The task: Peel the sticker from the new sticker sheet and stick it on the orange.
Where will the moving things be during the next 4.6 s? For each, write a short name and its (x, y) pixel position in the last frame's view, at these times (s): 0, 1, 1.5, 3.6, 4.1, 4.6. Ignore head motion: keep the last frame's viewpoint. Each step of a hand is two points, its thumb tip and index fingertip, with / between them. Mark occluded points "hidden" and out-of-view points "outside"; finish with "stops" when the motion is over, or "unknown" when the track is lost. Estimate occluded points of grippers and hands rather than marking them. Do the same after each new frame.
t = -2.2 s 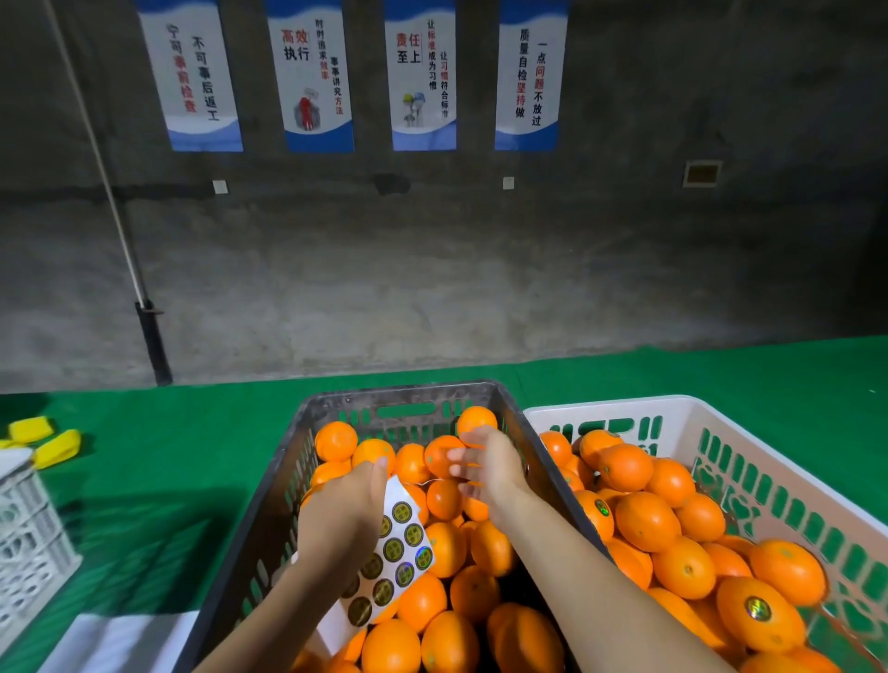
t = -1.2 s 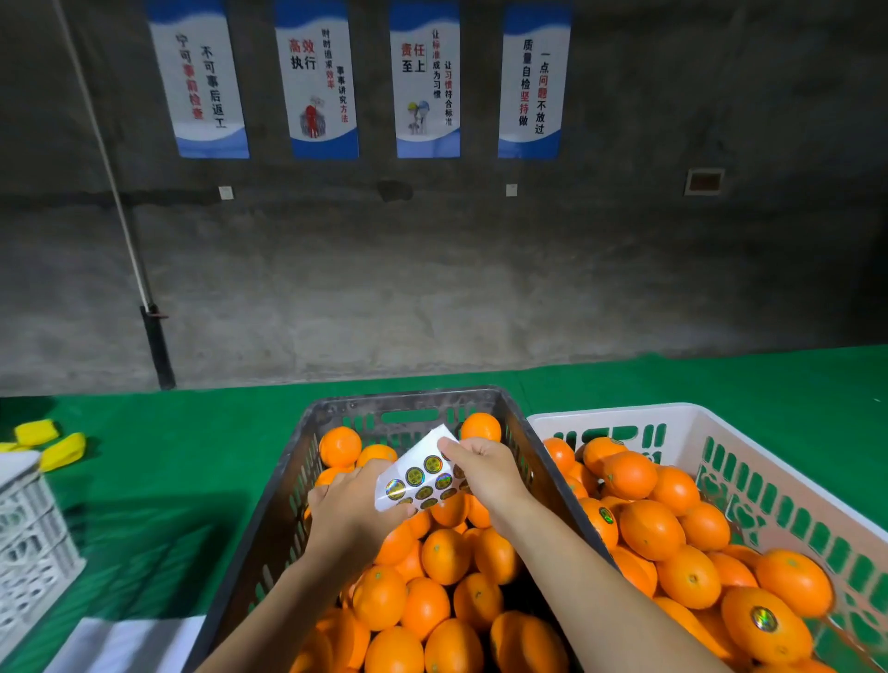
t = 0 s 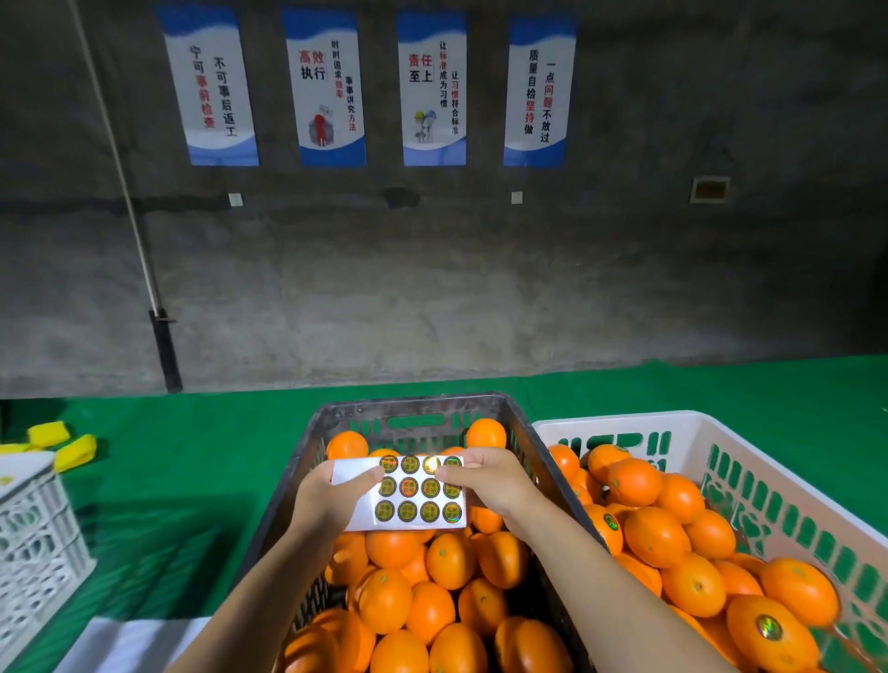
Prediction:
white sticker sheet: (402, 493) (406, 481) (406, 483) (437, 473) (435, 477) (453, 467)
orange: (384, 601) (384, 601) (384, 601) (384, 601) (403, 571) (420, 544)
round holographic sticker: (388, 463) (389, 444) (391, 444) hidden hidden (426, 527)
left hand: (380, 470)/(371, 473) (382, 450)/(377, 454) (380, 453)/(376, 461) unknown
right hand: (436, 475)/(439, 469) (430, 455)/(424, 457) (436, 448)/(429, 456) (464, 443)/(462, 463) (460, 447)/(461, 469) (478, 436)/(482, 463)

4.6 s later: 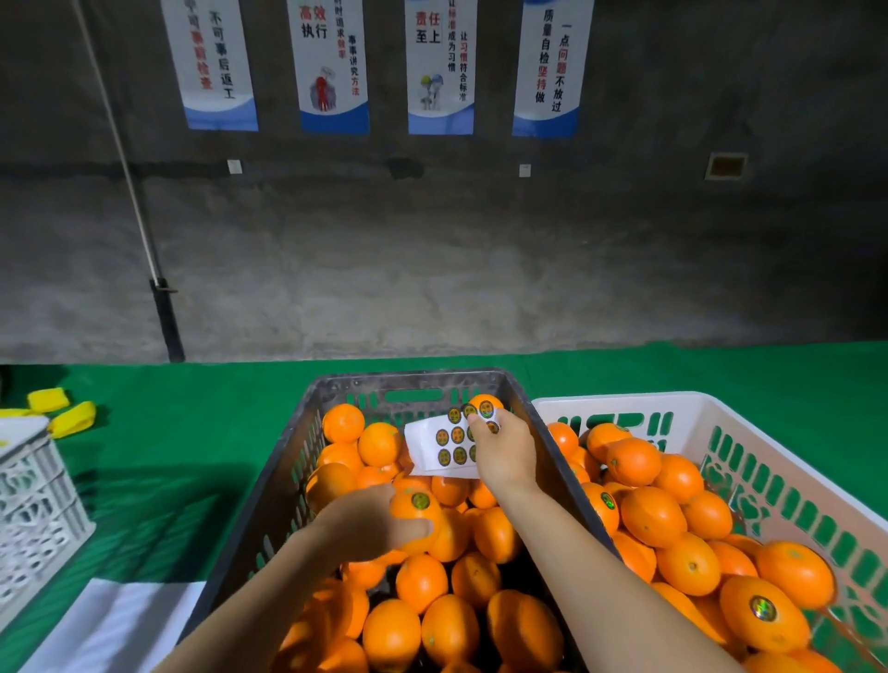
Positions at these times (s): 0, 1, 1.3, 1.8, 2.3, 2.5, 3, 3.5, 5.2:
white sticker sheet: (450, 443) (412, 511) (417, 535) (411, 525) (417, 518) (416, 517) (407, 514) (402, 491) (433, 453)
orange: (413, 518) (385, 432) (413, 449) (479, 418) (548, 411) (562, 415) (580, 457) stops
round holographic sticker: (420, 501) (387, 424) hidden hidden hidden hidden hidden hidden hidden
round holographic sticker: hidden hidden hidden hidden hidden hidden (408, 476) (392, 454) hidden
left hand: (429, 522)/(400, 524) (400, 440)/(365, 419) (427, 465)/(404, 419) (408, 449)/(377, 484) (399, 434)/(369, 478) (389, 483)/(380, 481) (389, 464)/(367, 489) (367, 430)/(353, 465) unknown
right hand: (475, 412)/(479, 439) (432, 408)/(447, 396) (405, 434)/(410, 425) (505, 388)/(459, 439) (559, 426)/(514, 405) (567, 435)/(521, 403) (504, 402)/(472, 411) (413, 463)/(412, 460) (459, 433)/(462, 441)

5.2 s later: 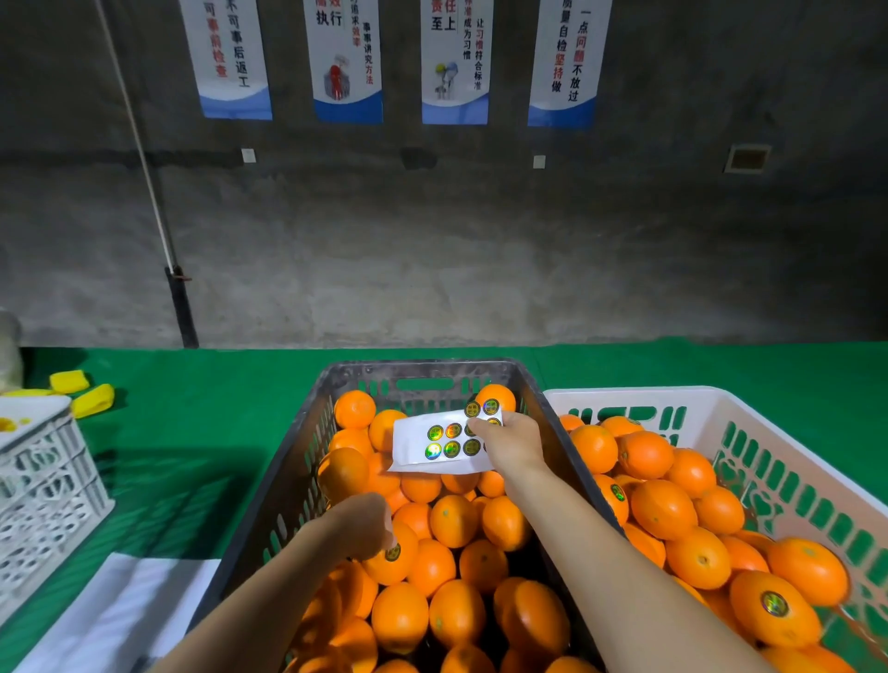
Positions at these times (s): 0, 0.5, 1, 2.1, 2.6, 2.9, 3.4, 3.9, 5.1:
white sticker sheet: (444, 440) (441, 444) (439, 447) (430, 473) (433, 514) (428, 499) (428, 490) (431, 493) (412, 478)
orange: (390, 552) (390, 552) (391, 550) (392, 404) (434, 430) (472, 396) (550, 393) (599, 402) (643, 456)
round holographic sticker: hidden hidden (392, 551) (387, 405) hidden hidden hidden hidden hidden
right hand: (470, 421)/(473, 429) (466, 421)/(466, 428) (465, 424)/(463, 432) (455, 431)/(460, 437) (412, 425)/(423, 409) (479, 366)/(475, 387) (574, 399)/(511, 392) (581, 411)/(542, 374) (442, 448)/(431, 449)

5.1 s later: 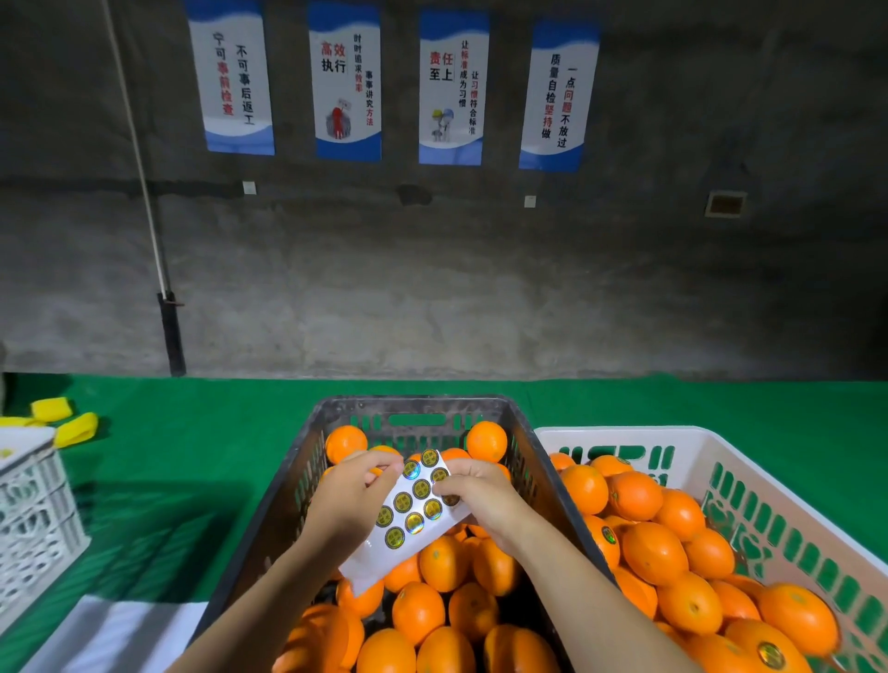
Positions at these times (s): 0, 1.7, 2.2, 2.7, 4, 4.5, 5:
white sticker sheet: (404, 519) (419, 511) (420, 512) (424, 510) (413, 521) (426, 465) (415, 498)
orange: (400, 570) (400, 570) (400, 570) (356, 600) (405, 465) (380, 434) (390, 453)
round holographic sticker: (411, 470) hidden hidden (361, 588) (412, 466) (366, 432) (395, 451)
right hand: (434, 488)/(423, 489) (462, 477)/(458, 483) (463, 478)/(463, 489) (466, 474)/(463, 486) (419, 429)/(409, 443) (461, 453)/(441, 429) (432, 452)/(422, 455)

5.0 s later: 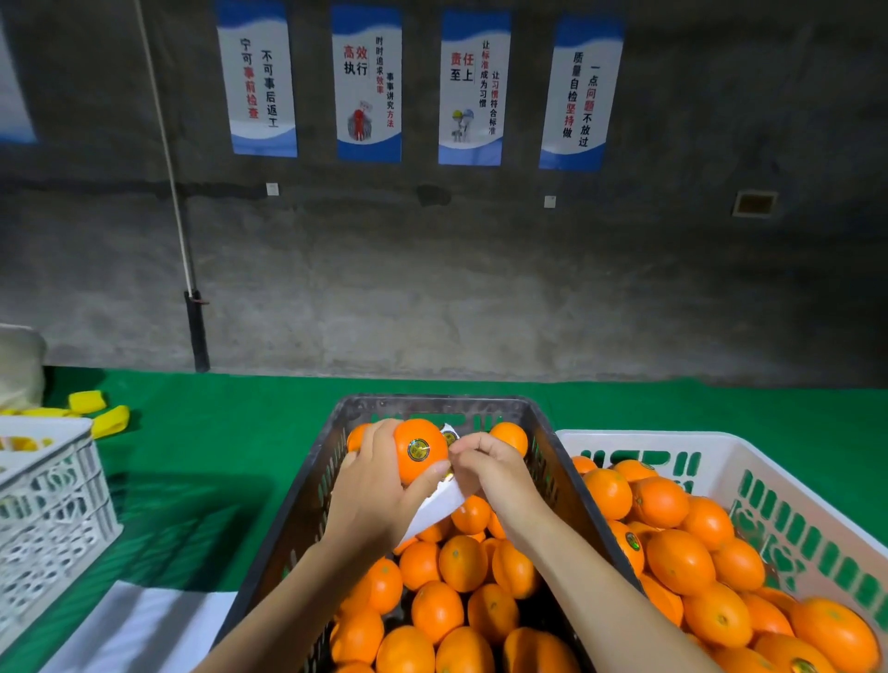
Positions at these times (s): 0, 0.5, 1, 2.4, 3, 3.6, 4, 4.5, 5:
white sticker sheet: (437, 497) (423, 516) (405, 456) (412, 511) (407, 539) (404, 541) stops
orange: (418, 451) (425, 457) (480, 415) (713, 618) stops
round holographic sticker: (418, 450) (430, 461) (487, 416) hidden hidden hidden hidden hidden hidden
round holographic sticker: hidden hidden (411, 423) (434, 465) (434, 487) (502, 612) (526, 663) stops
left hand: (442, 463)/(402, 422) (435, 485)/(403, 434) (375, 472)/(380, 435) (404, 465)/(404, 472) (414, 476)/(407, 491) (391, 480)/(381, 493) (390, 481)/(384, 493) (390, 487)/(386, 494) (387, 490)/(383, 500)
right hand: (454, 452)/(444, 454) (410, 465)/(430, 423) (475, 411)/(497, 396) (449, 463)/(451, 487) (439, 480)/(436, 492) (495, 599)/(515, 583) (518, 646)/(529, 619) (523, 640)/(535, 622) (521, 647)/(531, 617)

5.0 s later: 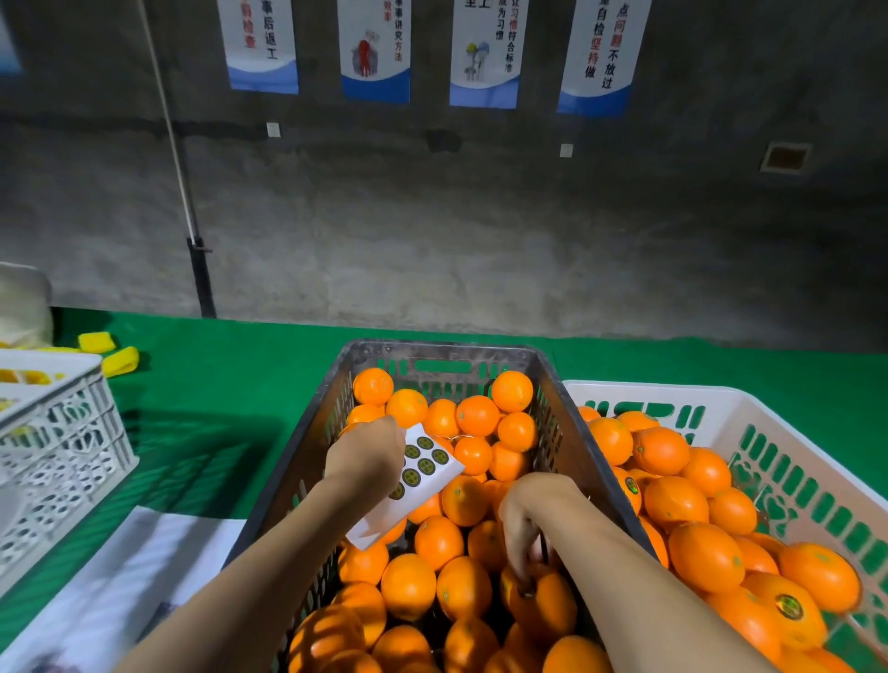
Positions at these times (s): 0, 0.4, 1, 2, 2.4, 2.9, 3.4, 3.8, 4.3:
white sticker sheet: (407, 483) (409, 468) (413, 460) (435, 460) (432, 450) (431, 460) (429, 463) (513, 380) (663, 404)
orange: (540, 601) (519, 596) (439, 415) (456, 407) (494, 394) (606, 404) (653, 493) stops
round holographic sticker: (527, 590) (493, 513) (443, 403) (495, 387) (515, 381) hidden hidden hidden hidden
left hand: (393, 429)/(389, 439) (377, 433)/(393, 420) (383, 421)/(397, 434) (429, 402)/(436, 432) (412, 417)/(425, 414) (411, 425)/(426, 420) (418, 423)/(417, 419) (496, 368)/(504, 353) (671, 406)/(649, 368)
right hand: (519, 574)/(529, 549) (501, 565)/(500, 508) (412, 436)/(438, 403) (449, 375)/(444, 371) (531, 374)/(483, 400) (617, 399)/(560, 390) (565, 370)/(545, 365) (596, 378)/(591, 387) (645, 506)/(634, 472)

